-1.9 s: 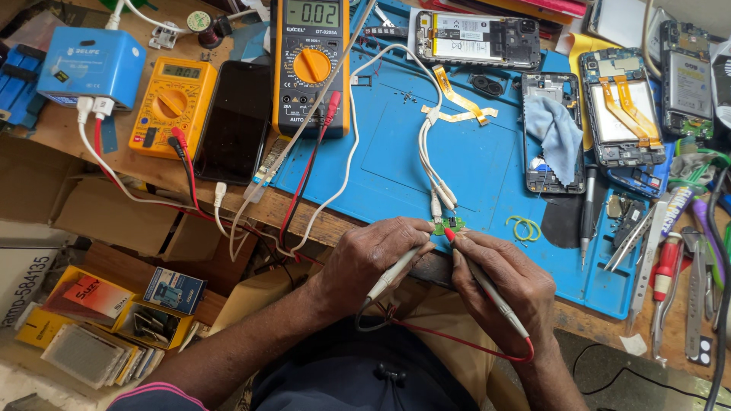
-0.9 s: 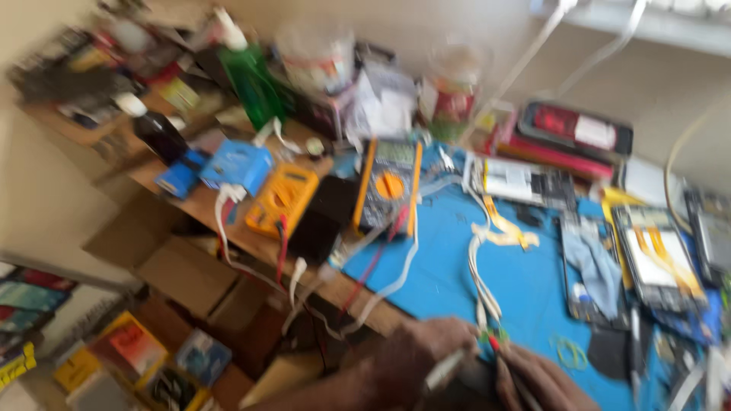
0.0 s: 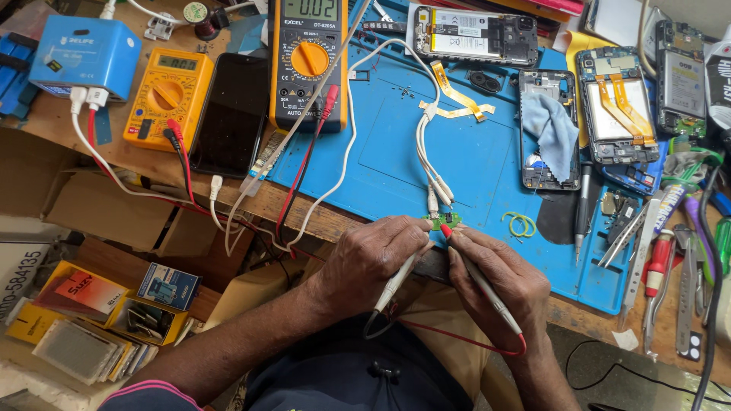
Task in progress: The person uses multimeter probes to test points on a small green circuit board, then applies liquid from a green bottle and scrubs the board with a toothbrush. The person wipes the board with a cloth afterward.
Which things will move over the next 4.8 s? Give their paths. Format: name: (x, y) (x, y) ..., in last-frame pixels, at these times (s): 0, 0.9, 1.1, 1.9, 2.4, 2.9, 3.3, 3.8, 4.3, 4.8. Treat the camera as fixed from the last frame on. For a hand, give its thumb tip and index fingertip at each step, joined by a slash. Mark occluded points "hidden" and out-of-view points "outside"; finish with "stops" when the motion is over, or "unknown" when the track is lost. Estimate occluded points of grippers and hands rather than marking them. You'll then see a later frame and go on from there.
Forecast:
grey multimeter probe with black lead: (397, 280) (409, 261) (405, 267) (397, 279) (405, 266) (404, 267) (401, 281) (402, 280) (405, 267) (411, 256)
grey multimeter probe with red tip: (485, 285) (454, 237) (464, 248) (485, 286) (460, 245) (466, 251) (493, 284) (492, 286) (464, 247) (460, 234)
left hand: (426, 251)/(422, 237) (429, 239)/(424, 229) (425, 242)/(424, 231) (426, 251)/(423, 237) (426, 240)/(425, 233) (417, 255)/(423, 234) (422, 255)/(424, 238) (422, 254)/(425, 239) (424, 246)/(428, 231) (431, 236)/(425, 226)
right hand: (452, 253)/(455, 232) (449, 230)/(456, 221) (459, 234)/(454, 220) (455, 250)/(458, 230) (454, 231)/(457, 216) (460, 233)/(460, 218) (456, 249)/(459, 227) (457, 250)/(458, 227) (457, 232)/(458, 220) (452, 230)/(453, 217)

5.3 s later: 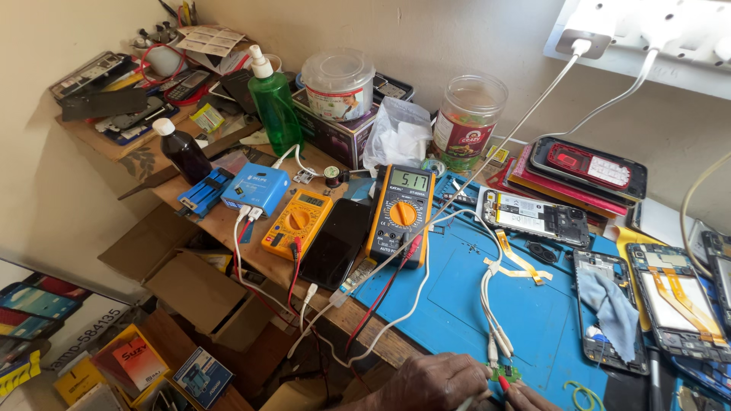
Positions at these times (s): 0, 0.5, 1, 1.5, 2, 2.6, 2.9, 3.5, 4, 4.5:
grey multimeter probe with black lead: (467, 403) outside outside outside (394, 369) (379, 374) (393, 374) (406, 388) (414, 362) (398, 347)
grey multimeter probe with red tip: (508, 397) (505, 402) outside outside outside outside outside outside outside (514, 396)
small green circuit board: (505, 373) (505, 373) (505, 373) (505, 373) (505, 373) (501, 379) (494, 378) (476, 359) (486, 338) (486, 338)
white multi-head charging cable: (485, 297) (485, 297) (485, 297) (485, 297) (485, 297) (484, 293) (485, 292) (484, 274) stops
left hand: (488, 393)/(475, 381) (489, 399)/(472, 389) outside/(466, 394) (468, 405)/(472, 383) (445, 363)/(432, 351) (432, 364)/(431, 349) (451, 363)/(454, 351) (455, 375)/(465, 352) (466, 365)/(461, 339) (444, 332)/(437, 308)
right hand: (495, 388)/(499, 371) (487, 386)/(490, 370) outside/(510, 399) outside/(504, 386) (502, 393)/(523, 366) (511, 409)/(513, 389) (502, 402)/(513, 387) (463, 402)/(476, 365) (563, 410)/(572, 394) (475, 382)/(492, 355)

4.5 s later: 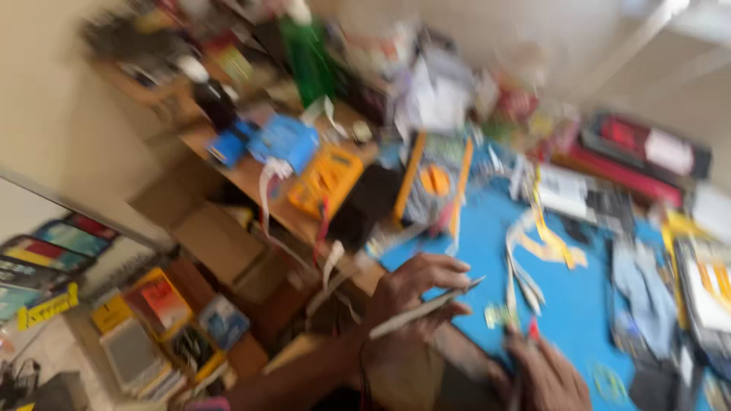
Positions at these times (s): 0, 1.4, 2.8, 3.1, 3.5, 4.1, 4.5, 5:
grey multimeter probe with black lead: (417, 313) (446, 333) (433, 342) (424, 338) (430, 346) (433, 350) stops
grey multimeter probe with red tip: (525, 371) (611, 365) (519, 394) (521, 399) (520, 403) outside outside outside
small green circuit board: (500, 316) (515, 315) (499, 317) stops
left hand: (465, 304)/(461, 279) (499, 327)/(504, 307) (478, 336)/(480, 310) (470, 328)/(470, 308) (477, 336)/(474, 311) (478, 340)/(474, 318) stops
right hand: (487, 353)/(507, 331) (579, 368)/(596, 346) (485, 379)/(508, 345) (486, 381)/(508, 348) (485, 383)/(508, 352) outside/(586, 385) (559, 405)/(582, 384) (554, 402)/(581, 384)

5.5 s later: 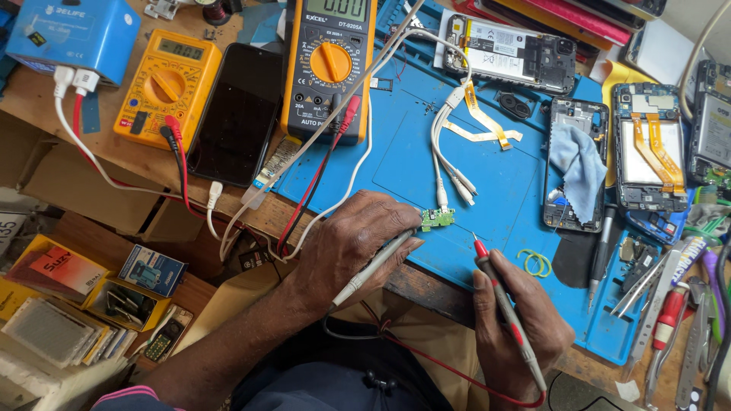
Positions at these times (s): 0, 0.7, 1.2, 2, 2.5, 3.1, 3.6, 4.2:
grey multimeter probe with red tip: (509, 314) (485, 293) (482, 292) (480, 291) (464, 270) (452, 248) (453, 251) (476, 291)
right hand: (480, 273)/(500, 251) (445, 251)/(453, 232) (442, 251)/(450, 231) (440, 250)/(447, 230) (443, 246)/(447, 228) (439, 236)/(442, 220) (438, 235)/(439, 218) (438, 249)/(444, 227)

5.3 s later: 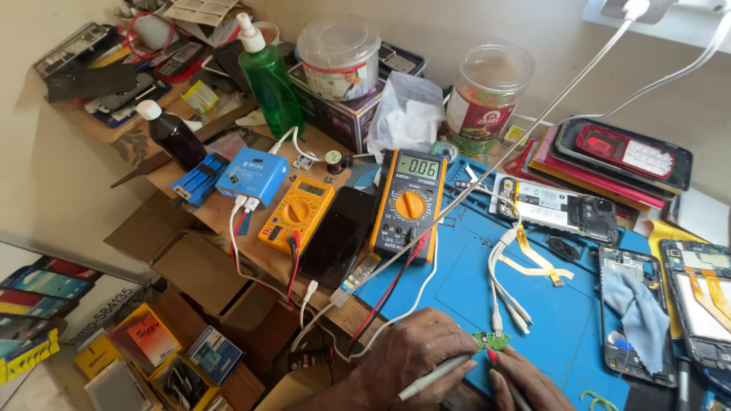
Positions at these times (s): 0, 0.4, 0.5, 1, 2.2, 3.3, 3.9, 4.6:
grey multimeter probe with black lead: (434, 376) (434, 373) (435, 375) (425, 368) (414, 380) (418, 384) hidden hidden
grey multimeter probe with red tip: (512, 388) (520, 401) (520, 400) outside outside outside outside hidden
left hand: (470, 365)/(473, 347) (471, 364)/(474, 347) (470, 363)/(473, 347) (465, 363)/(468, 342) (464, 370)/(466, 349) (459, 371)/(468, 347) outside (413, 367)/(428, 344)
right hand: (496, 367)/(498, 350) (498, 372)/(501, 352) (499, 373)/(502, 353) (507, 376)/(513, 355) (511, 393)/(520, 372) (500, 382)/(504, 357) outside outside

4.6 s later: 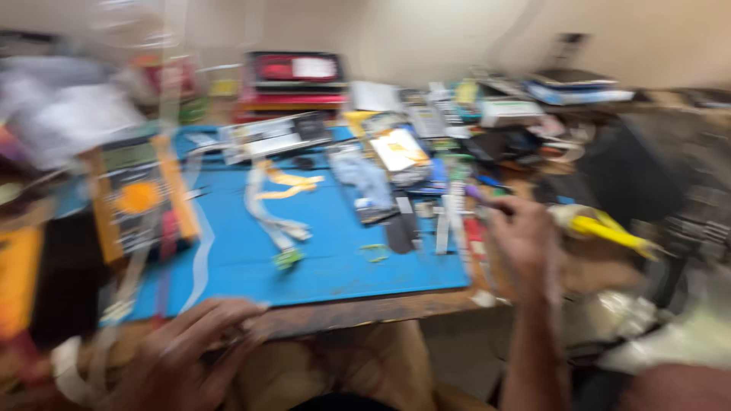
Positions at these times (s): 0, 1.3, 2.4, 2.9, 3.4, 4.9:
green and purple toothbrush: (474, 194) (478, 182) hidden hidden (386, 265) (267, 213)
green bottle with white pump: outside outside outside outside hidden (248, 230)
left hand: (257, 335)/(258, 306) (233, 355)/(227, 330) (251, 291)/(252, 283) outside unknown
right hand: (496, 211)/(495, 199) (482, 187)/(487, 191) unknown

